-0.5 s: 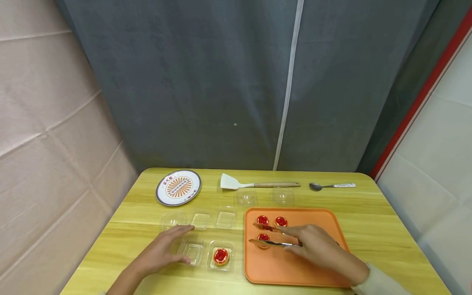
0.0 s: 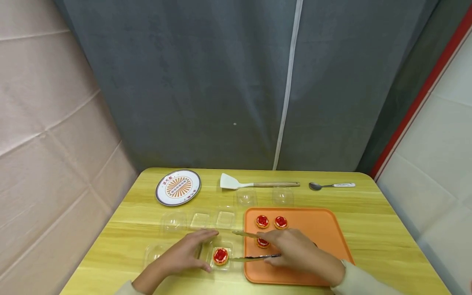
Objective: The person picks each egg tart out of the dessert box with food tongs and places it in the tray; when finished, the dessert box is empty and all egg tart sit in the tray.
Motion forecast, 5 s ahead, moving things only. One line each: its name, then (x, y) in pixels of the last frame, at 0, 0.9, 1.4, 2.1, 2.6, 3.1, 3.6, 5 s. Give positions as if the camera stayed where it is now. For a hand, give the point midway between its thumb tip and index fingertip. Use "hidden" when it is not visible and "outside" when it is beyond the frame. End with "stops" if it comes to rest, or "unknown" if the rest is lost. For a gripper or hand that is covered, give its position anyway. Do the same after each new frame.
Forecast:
metal food tongs with black grips: (268, 247) (252, 250) (246, 250) (246, 250) (246, 248) (246, 249) (244, 248) (302, 240)
egg tart with red topping: (221, 256) (221, 256) (221, 256) (219, 254) (219, 253) (218, 254) (218, 251) (272, 230)
right hand: (260, 251) (242, 254) (237, 256) (237, 256) (237, 253) (238, 255) (234, 255) (294, 242)

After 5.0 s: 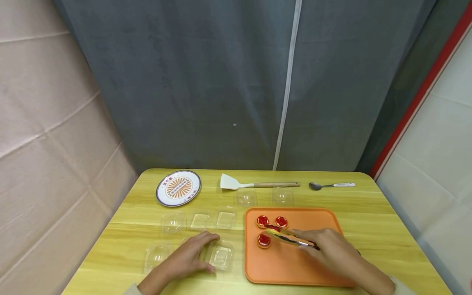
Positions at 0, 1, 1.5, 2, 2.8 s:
metal food tongs with black grips: (302, 240) (319, 252) (316, 253) (318, 248) (360, 234)
egg tart with red topping: (273, 230) (290, 243) (290, 247) stops
right hand: (295, 242) (308, 253) (307, 255) (311, 249) (363, 229)

